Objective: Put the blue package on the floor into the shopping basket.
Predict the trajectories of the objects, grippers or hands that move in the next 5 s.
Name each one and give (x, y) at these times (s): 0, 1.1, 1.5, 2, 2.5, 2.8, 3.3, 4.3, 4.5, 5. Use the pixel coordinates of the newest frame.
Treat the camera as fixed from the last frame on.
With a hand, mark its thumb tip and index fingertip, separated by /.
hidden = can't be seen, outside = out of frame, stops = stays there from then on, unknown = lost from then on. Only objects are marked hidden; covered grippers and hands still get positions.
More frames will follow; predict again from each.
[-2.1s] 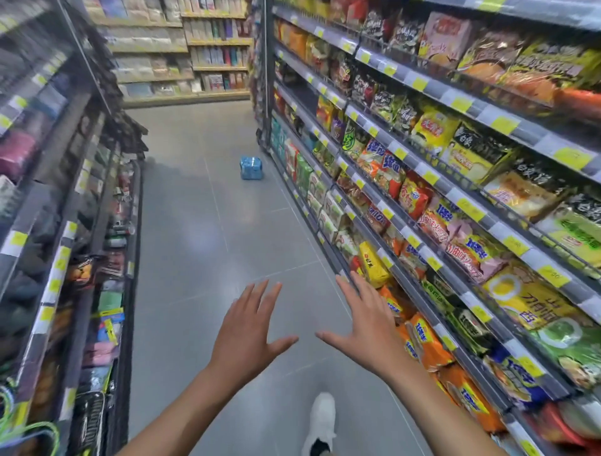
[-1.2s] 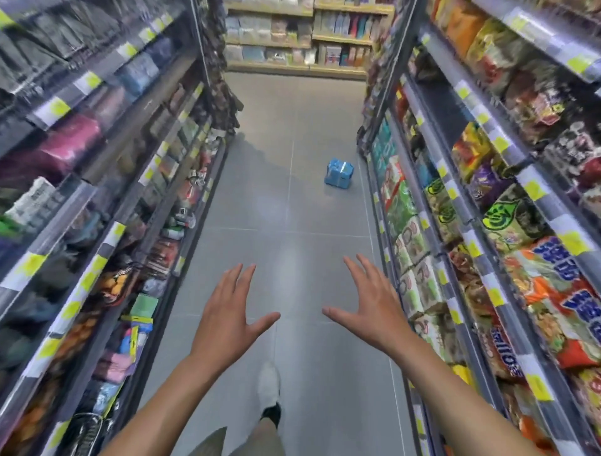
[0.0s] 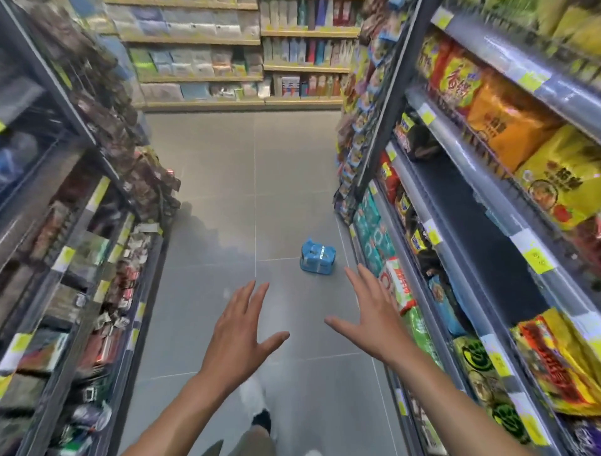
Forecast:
blue noodle package: (317, 259) (317, 259) (317, 259) (317, 259) (319, 257) (319, 257) (318, 236) (329, 165) (338, 166) (372, 181)
left hand: (286, 330)/(263, 280) (308, 158)/(302, 152) (306, 173)/(302, 187) (303, 213)/(298, 226) (301, 249)/(303, 250) (307, 251)/(306, 252) (307, 227)/(307, 230) (316, 155)/(315, 158) (326, 156)/(326, 157) (366, 162)/(365, 167)
right hand: (326, 315)/(348, 263) (336, 174)/(349, 174) (345, 185)/(345, 203) (340, 220)/(339, 238) (337, 255)/(333, 261) (335, 257)/(328, 257) (333, 238)/(326, 236) (355, 167)/(342, 171) (364, 169)/(352, 173) (396, 190)/(382, 191)

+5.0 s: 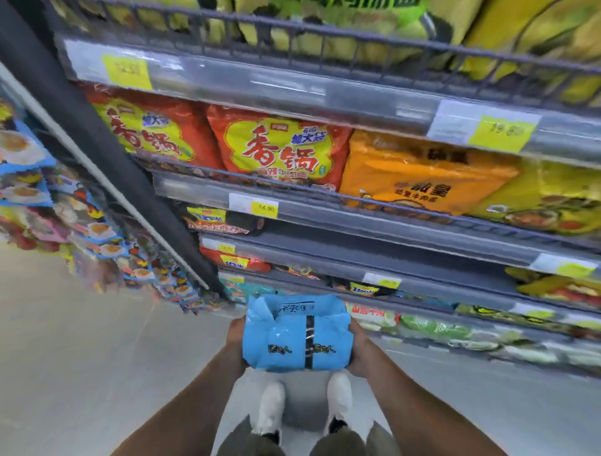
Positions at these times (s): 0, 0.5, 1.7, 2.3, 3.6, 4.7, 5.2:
blue noodle package: (298, 332) (434, 411) outside outside outside outside outside
left hand: (251, 316)/(261, 323) (395, 355)/(401, 367) outside outside outside outside outside
right hand: (335, 308)/(318, 322) (491, 444)/(467, 429) outside outside outside outside outside

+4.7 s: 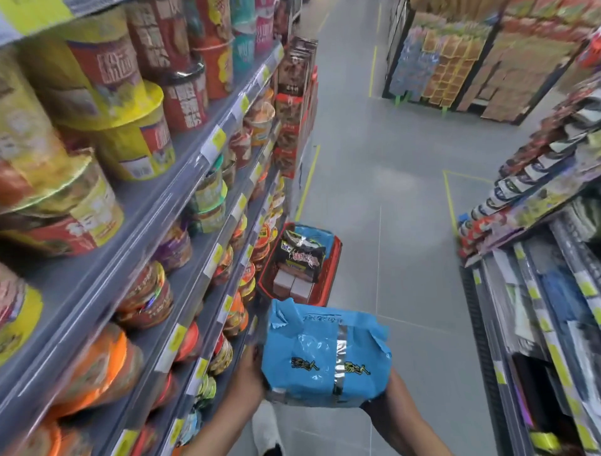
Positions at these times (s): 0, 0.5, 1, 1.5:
blue noodle package: (326, 355) (318, 287) (308, 271) (295, 264)
left hand: (270, 352)/(272, 344) (278, 255)/(297, 277) (282, 247)/(296, 264) (286, 256)/(281, 261)
right hand: (359, 346)/(345, 340) (339, 291)/(340, 299) (331, 264)/(325, 270) (311, 266)/(313, 273)

